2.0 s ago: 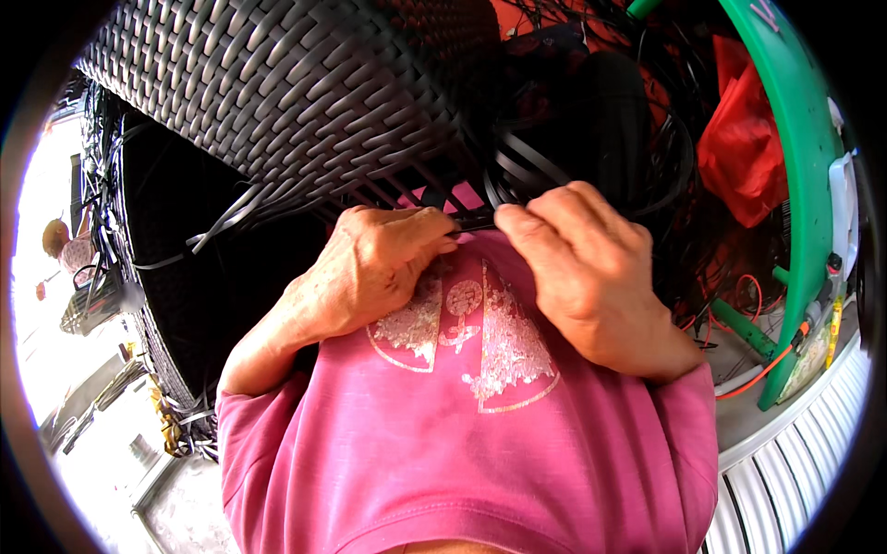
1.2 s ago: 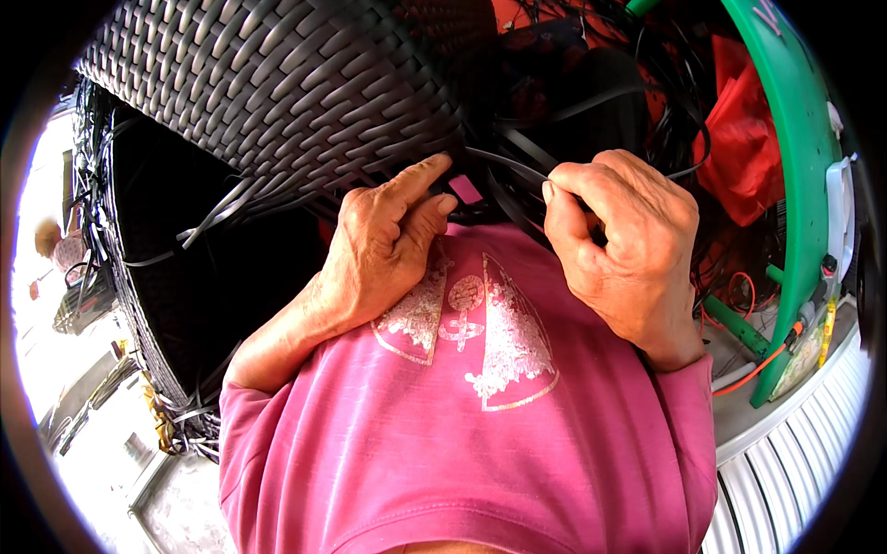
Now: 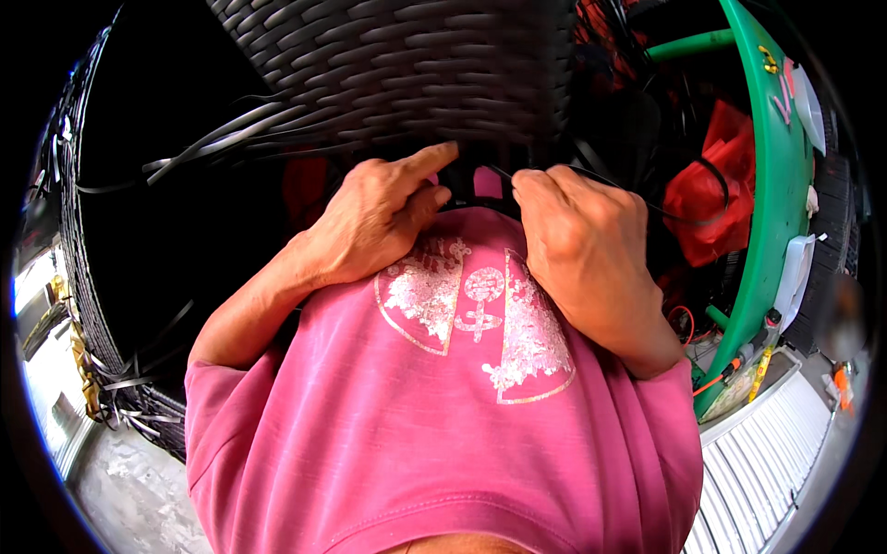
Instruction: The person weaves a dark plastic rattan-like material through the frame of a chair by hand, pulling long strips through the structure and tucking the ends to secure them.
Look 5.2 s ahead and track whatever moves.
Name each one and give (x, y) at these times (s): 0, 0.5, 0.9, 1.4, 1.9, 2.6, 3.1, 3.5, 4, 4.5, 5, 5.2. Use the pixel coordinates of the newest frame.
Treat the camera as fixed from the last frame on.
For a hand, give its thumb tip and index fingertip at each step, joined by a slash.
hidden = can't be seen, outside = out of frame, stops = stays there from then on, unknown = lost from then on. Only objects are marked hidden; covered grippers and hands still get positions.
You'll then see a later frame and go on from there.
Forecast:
dark woven rattan chair: (416, 72) (411, 79) (446, 75) (425, 75) (473, 68) (435, 85) (380, 12) (380, 12) (380, 12) outside outside (519, 6)
black plastic rattan strip: (504, 175) (420, 208) (445, 166) (381, 224) (391, 171) (533, 190) (575, 164) hidden hidden hidden hidden hidden
black plastic rattan strip: hidden hidden hidden hidden hidden hidden hidden (568, 271) (541, 331) (456, 359) (525, 368) (507, 366)
left hand: (439, 193)/(453, 154) (402, 224)/(410, 215) (405, 194)/(420, 160) (358, 238)/(362, 221) (354, 193)/(358, 150) (157, 161)/(160, 155) (102, 145)/(97, 81) (534, 240)/(583, 215) (511, 320)/(541, 282) (470, 204)/(473, 198) (527, 242)/(542, 235) (509, 262)/(522, 246)
right hand: (531, 199)/(528, 192) (448, 214)/(425, 188) (472, 186)/(457, 168) (399, 213)/(370, 187) (413, 181)/(408, 171) (545, 187)/(552, 156) (580, 173)/(592, 149) (586, 345)/(599, 307) (567, 258)/(560, 236) (598, 209)/(606, 201) (561, 267)/(583, 230) (566, 267)/(576, 236)

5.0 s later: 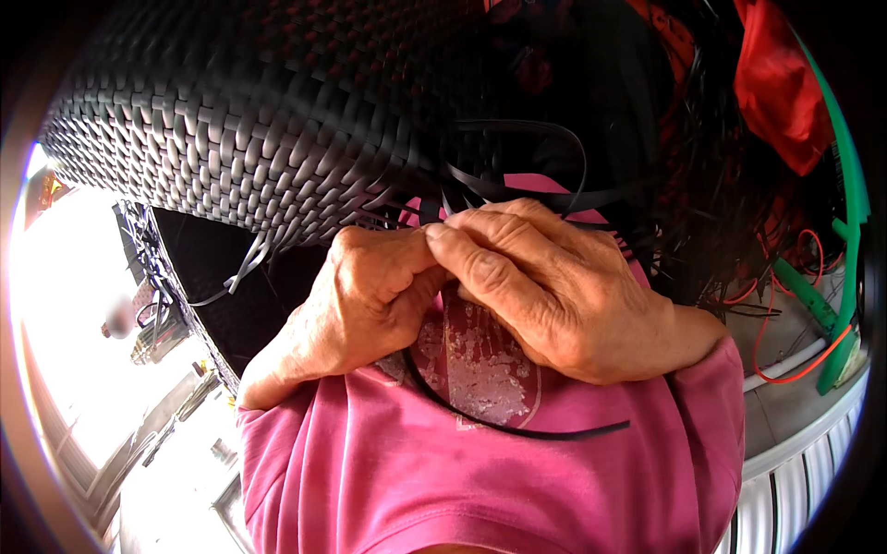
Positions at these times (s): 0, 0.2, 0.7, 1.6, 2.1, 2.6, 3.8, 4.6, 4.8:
dark woven rattan chair: (270, 118) (273, 117) (273, 117) (273, 117) (265, 119) (254, 112) (270, 90) (275, 105) (268, 111)
black plastic rattan strip: (437, 397) (427, 395) (442, 366) (448, 227) (491, 217) hidden hidden hidden hidden
black plastic rattan strip: (534, 127) (534, 127) (534, 127) (534, 127) (534, 127) (443, 138) (463, 123) (458, 128) (463, 119)
left hand: (451, 267)/(458, 256) (447, 289)/(453, 271) (463, 286)/(469, 265) (415, 273)/(443, 248) (449, 248)/(443, 241) (415, 209)/(415, 244) (404, 202)/(407, 237) (407, 204)/(408, 244) (413, 203)/(409, 245)
right hand: (492, 281)/(461, 247) (515, 273)/(486, 246) (569, 223)/(565, 203) (537, 210)/(521, 175) (538, 206)/(537, 180) (466, 129)/(456, 116) (462, 131)/(456, 108) (501, 135)/(475, 113) (490, 114)/(471, 96)

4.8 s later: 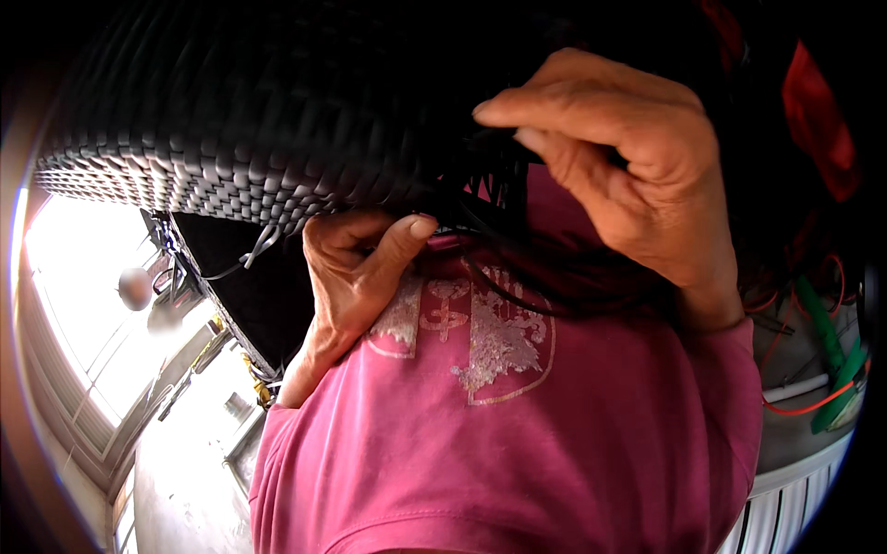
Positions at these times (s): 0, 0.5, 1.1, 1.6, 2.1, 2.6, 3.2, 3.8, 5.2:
dark woven rattan chair: (256, 114) (245, 132) (245, 131) (248, 130) (242, 144) (248, 143) (248, 141) (262, 137) (263, 128)
black plastic rattan strip: (478, 136) (437, 208) (438, 170) (475, 180) (463, 192) (430, 163) (423, 169) (442, 165) (476, 205)
left hand: (421, 210)/(418, 250) (419, 200)/(408, 243) (412, 195)/(391, 249) (401, 198)/(399, 228) (389, 199)/(402, 223) (388, 201)/(403, 224) (410, 206)/(406, 224) (445, 206)/(413, 245) (417, 191)/(404, 231)
right hand: (511, 131)/(488, 113) (443, 193)/(437, 186) (450, 163)/(450, 163) (435, 163)/(424, 160) (425, 162)/(406, 144) (451, 141)/(433, 129) (441, 147)/(440, 141) (460, 138)/(449, 140) (434, 164)/(420, 158)

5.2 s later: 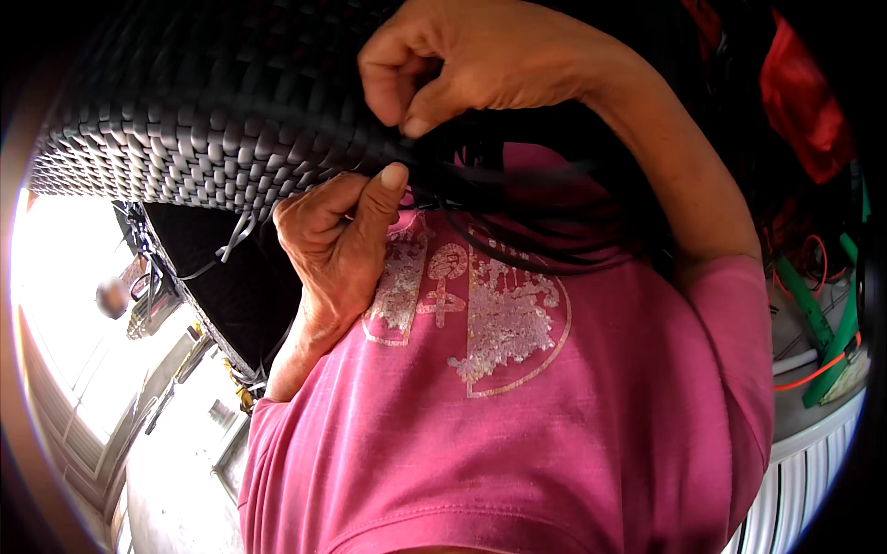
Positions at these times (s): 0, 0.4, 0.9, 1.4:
dark woven rattan chair: (243, 100) (238, 109) (229, 122) (238, 127)
black plastic rattan strip: (464, 169) (439, 148) (439, 139) (421, 142)
left hand: (398, 165)/(385, 208) (379, 163)/(400, 197) (383, 164)/(406, 190) (387, 162)/(402, 191)
right hand: (418, 133)/(404, 127) (424, 112)/(411, 99) (438, 118)/(418, 116) (416, 126)/(399, 124)

